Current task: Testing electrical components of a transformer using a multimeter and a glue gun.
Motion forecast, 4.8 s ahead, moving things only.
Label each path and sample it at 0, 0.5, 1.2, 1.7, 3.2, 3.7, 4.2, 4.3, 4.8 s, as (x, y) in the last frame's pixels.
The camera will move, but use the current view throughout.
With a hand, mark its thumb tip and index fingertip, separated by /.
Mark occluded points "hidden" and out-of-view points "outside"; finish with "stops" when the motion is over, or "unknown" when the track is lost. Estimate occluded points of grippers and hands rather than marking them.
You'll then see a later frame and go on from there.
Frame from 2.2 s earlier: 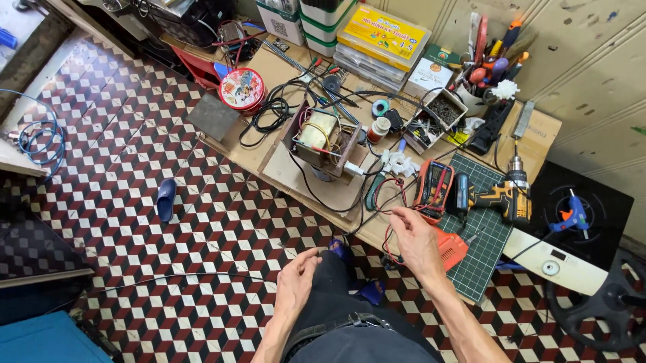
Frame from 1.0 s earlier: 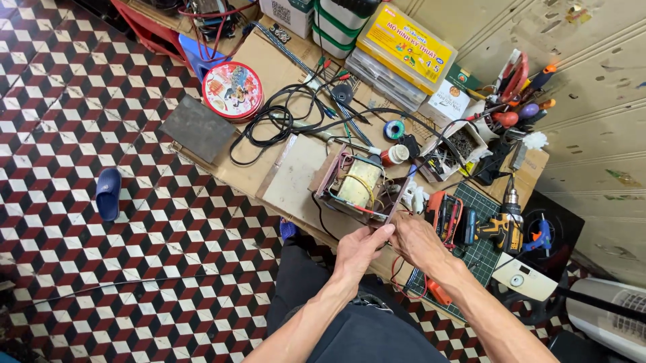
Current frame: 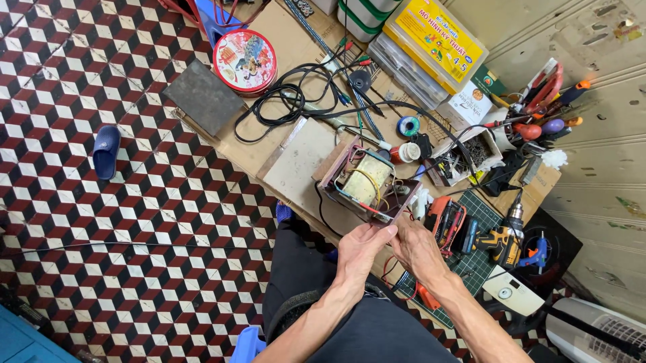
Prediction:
blue hot glue gun: (538, 253) (538, 253) (538, 253) (538, 253) (538, 253) (559, 252) (608, 298) outside outside
white plug with black cord: hidden hidden (439, 252) (433, 244) (394, 233) stops
left hand: (391, 231)/(390, 222) (391, 231)/(390, 220) (385, 232)/(386, 225) (398, 277)/(398, 252) (380, 257)/(372, 271) unknown
right hand: (392, 236)/(393, 225) (394, 237)/(397, 231) (437, 256)/(438, 249) (444, 248)/(431, 245) (531, 312)/(520, 305) (542, 251)/(544, 262) (592, 304)/(586, 299) (615, 357)/(612, 354) outside

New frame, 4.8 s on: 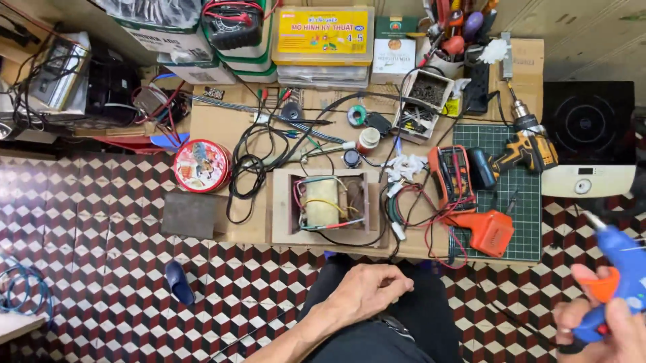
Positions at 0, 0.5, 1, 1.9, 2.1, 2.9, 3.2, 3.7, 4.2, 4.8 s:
transformer in open metal case: (327, 203) (327, 203) (327, 203) (327, 203) (327, 203) (321, 209) (299, 194) (298, 200) (308, 201) (297, 189)
blue hot glue gun: (621, 270) (546, 360) outside hidden hidden (356, 271) (362, 272) (392, 252) (389, 238) (390, 204)
left hand: (405, 282)/(404, 286) (327, 275)/(335, 273) (283, 195)/(292, 194) (252, 164)/(264, 167) (254, 170)/(267, 172) (327, 189)/(332, 176) (291, 136)/(304, 122) (274, 239)/(280, 168) (282, 234)/(285, 167) (281, 225)/(284, 171)
right hand: (620, 302)/(605, 280) (502, 360)/(525, 339) outside unknown

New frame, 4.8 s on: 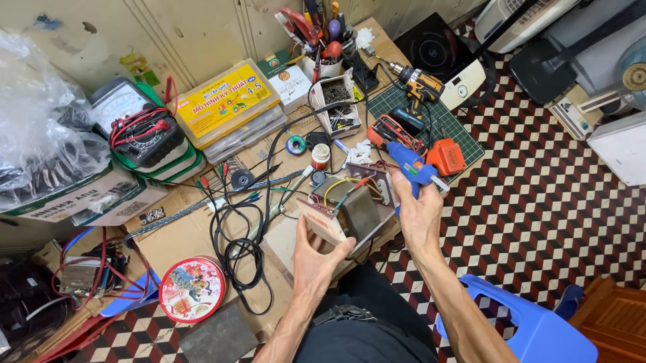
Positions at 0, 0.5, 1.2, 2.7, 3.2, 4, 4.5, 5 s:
transformer in open metal case: (350, 207) (350, 221) (351, 227) (353, 227) (354, 230) stops
blue hot glue gun: (410, 166) (392, 163) (424, 186) (422, 240) (408, 231) (394, 212) (390, 209) (383, 203)
left hand: (356, 247)/(308, 209) (347, 252)/(326, 234) (330, 274)/(323, 254) (347, 190)/(350, 195) (351, 193)/(351, 201) (360, 193)/(355, 193) stops
right hand: (400, 173)/(398, 166) (379, 173)/(383, 168) (408, 195)/(405, 186) (411, 253)/(418, 231) (398, 243)/(409, 218) (386, 226)/(396, 206) (383, 222)/(394, 208) (375, 218)/(388, 215)

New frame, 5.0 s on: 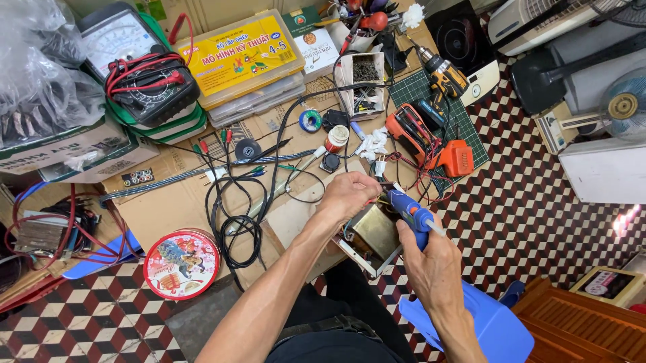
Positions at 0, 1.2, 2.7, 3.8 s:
blue hot glue gun: (411, 212) (404, 210) (400, 208) (398, 208)
right hand: (402, 226)/(412, 224) (397, 227)/(408, 203) stops

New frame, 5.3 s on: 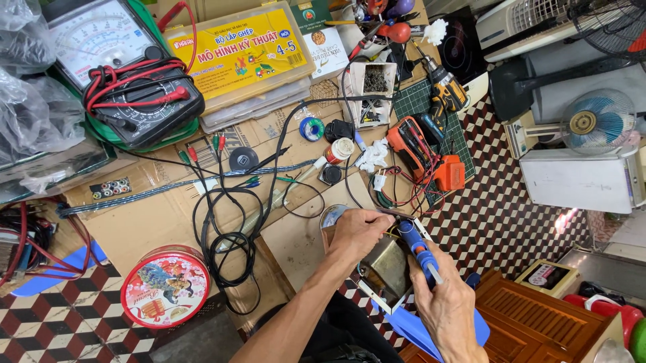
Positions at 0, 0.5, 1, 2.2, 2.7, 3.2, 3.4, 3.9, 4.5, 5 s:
blue hot glue gun: (419, 248) (422, 253) (420, 249) (421, 250) (423, 250) (421, 251) (421, 252) (422, 250) (419, 247) (468, 272)
right hand: (414, 266)/(425, 245) (417, 268)/(429, 246) (415, 265)/(425, 245) (414, 265)/(427, 247) (415, 265)/(428, 245) (414, 266)/(426, 247) (415, 265)/(425, 247) (415, 265)/(427, 246) (415, 263)/(426, 244) (456, 284)/(475, 268)

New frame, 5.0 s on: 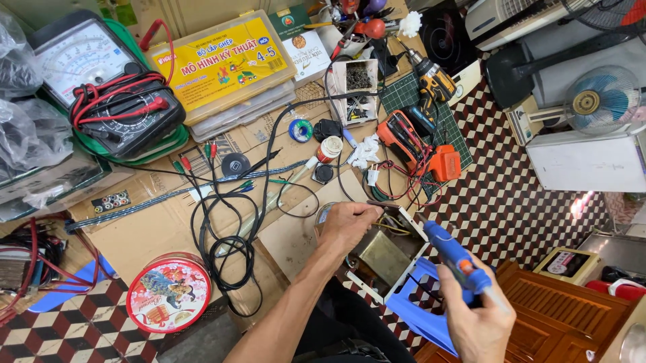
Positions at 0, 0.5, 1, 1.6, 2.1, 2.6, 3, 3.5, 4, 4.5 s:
transformer in open metal case: (384, 254) (374, 251) (370, 246) (375, 247) (374, 249) (373, 249) (373, 248) (374, 247) (372, 250) (369, 250)
blue hot glue gun: (455, 258) (501, 272) (518, 279) (517, 277) (495, 282) (487, 279) (488, 281) (573, 287) (491, 258) hidden
right hand: (443, 271)/(462, 254) (496, 295)/(486, 276) (532, 306)/(510, 280) (504, 319)/(501, 272) (497, 318)/(487, 276) (492, 313)/(478, 274) (490, 314)/(477, 275) (581, 310)/(569, 289) (493, 271)/(486, 260) (578, 238)/(570, 233)

